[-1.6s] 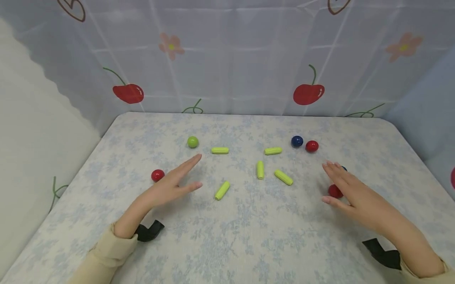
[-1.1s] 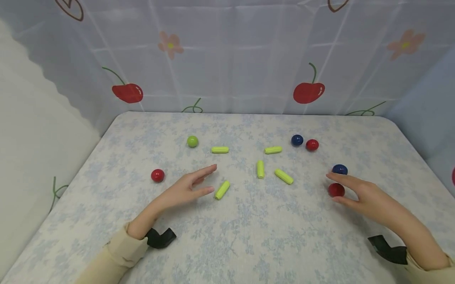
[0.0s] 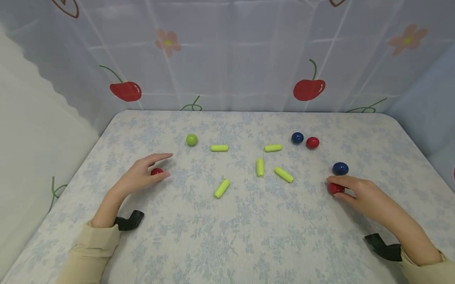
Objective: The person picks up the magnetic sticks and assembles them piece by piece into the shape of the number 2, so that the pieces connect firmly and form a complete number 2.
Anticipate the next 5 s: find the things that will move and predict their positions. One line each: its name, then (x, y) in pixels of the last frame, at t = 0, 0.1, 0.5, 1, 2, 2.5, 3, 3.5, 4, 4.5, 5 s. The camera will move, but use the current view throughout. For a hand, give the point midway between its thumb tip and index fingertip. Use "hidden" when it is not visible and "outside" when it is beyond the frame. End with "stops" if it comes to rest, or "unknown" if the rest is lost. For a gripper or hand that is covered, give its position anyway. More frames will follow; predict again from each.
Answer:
lime green magnetic stick: (222, 189) (222, 189) (222, 189) (224, 187) (230, 176) (233, 179) (241, 187) stops
red magnetic ball: (336, 188) (336, 188) (335, 188) (336, 188) (328, 186) (310, 186) (289, 190) (270, 191) (258, 190) stops
left hand: (173, 166) (178, 165) (214, 179) (225, 189) (228, 178) (230, 181) (237, 188) (238, 191) (238, 191) (239, 191) (217, 174)
right hand: (334, 189) (334, 189) (334, 189) (334, 189) (327, 187) (307, 187) (288, 190) (270, 192) (260, 192) stops

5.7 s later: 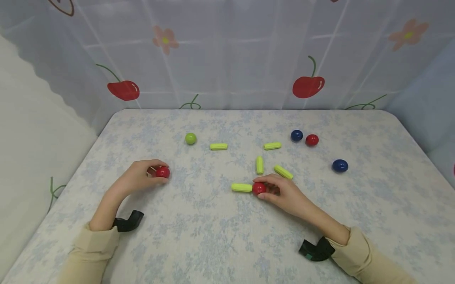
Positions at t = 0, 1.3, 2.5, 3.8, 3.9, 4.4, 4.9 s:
red magnetic ball: (163, 172) (225, 186) (227, 185) stops
lime green magnetic stick: (283, 172) (283, 172) (274, 199) (259, 200) stops
red magnetic ball: (312, 140) (312, 140) (312, 140) (312, 140) (312, 140) (312, 140) (302, 160)
left hand: (169, 175) (236, 188) (246, 189) (247, 186) stops
right hand: (258, 189) (257, 189) (273, 197) (278, 176) (288, 161) (313, 139) (299, 161)

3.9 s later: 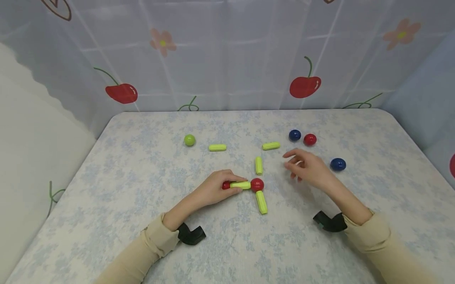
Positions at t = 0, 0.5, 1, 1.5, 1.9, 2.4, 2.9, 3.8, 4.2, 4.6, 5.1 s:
red magnetic ball: (310, 140) (309, 140) (300, 160) (279, 200) (276, 206) (265, 216) (261, 216) stops
left hand: (246, 187) (246, 185) (245, 184) (249, 181) (249, 181) (249, 180) (249, 181) (248, 180) (258, 151) (272, 146) (268, 147)
right hand: (286, 161) (311, 139) (297, 161) (278, 200) (274, 206) (265, 211) (260, 211) (255, 214) stops

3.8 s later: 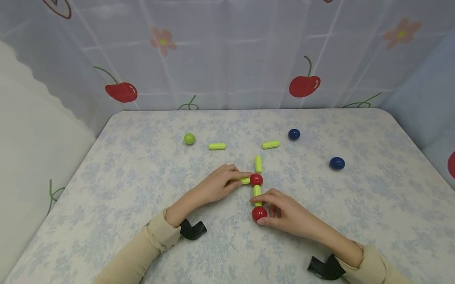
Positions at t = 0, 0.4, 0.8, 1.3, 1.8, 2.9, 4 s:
lime green magnetic stick: (271, 144) (271, 144) (271, 144) (270, 145) (270, 136) (238, 215) (241, 212)
left hand: (248, 179) (258, 150) (272, 146) (268, 147) (267, 139) (234, 218) (227, 187)

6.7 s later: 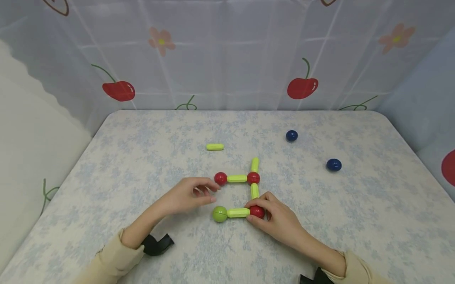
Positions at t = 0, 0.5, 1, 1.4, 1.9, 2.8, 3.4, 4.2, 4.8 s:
red magnetic ball: (257, 211) (257, 213) (256, 212) (256, 212) (257, 212) (258, 211) (258, 209) (251, 196) (251, 196)
green magnetic ball: (220, 214) (220, 214) (220, 214) (220, 214) (220, 214) (220, 214) (221, 213) (216, 198) (216, 198)
lime green magnetic stick: (255, 165) (255, 165) (258, 165) (258, 162) (239, 155) (215, 246) (220, 234) (213, 218) (214, 217)
blue magnetic ball: (333, 165) (333, 165) (333, 165) (333, 165) (333, 165) (333, 165) (333, 165) (334, 165) (310, 177)
left hand: (221, 195) (252, 163) (257, 169) (259, 165) (243, 157) (218, 226) (223, 219) (217, 202) (217, 201)

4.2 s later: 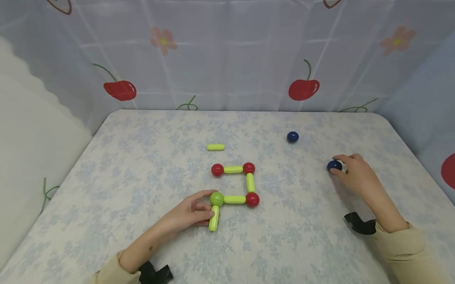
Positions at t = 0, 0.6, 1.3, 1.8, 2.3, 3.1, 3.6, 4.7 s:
blue magnetic ball: (335, 166) (311, 179) (228, 243) (167, 256) (167, 256) (164, 260) (190, 249) (217, 237)
right hand: (333, 164) (311, 177) (231, 241) (216, 250) (180, 254) (165, 261) (189, 248) (217, 237)

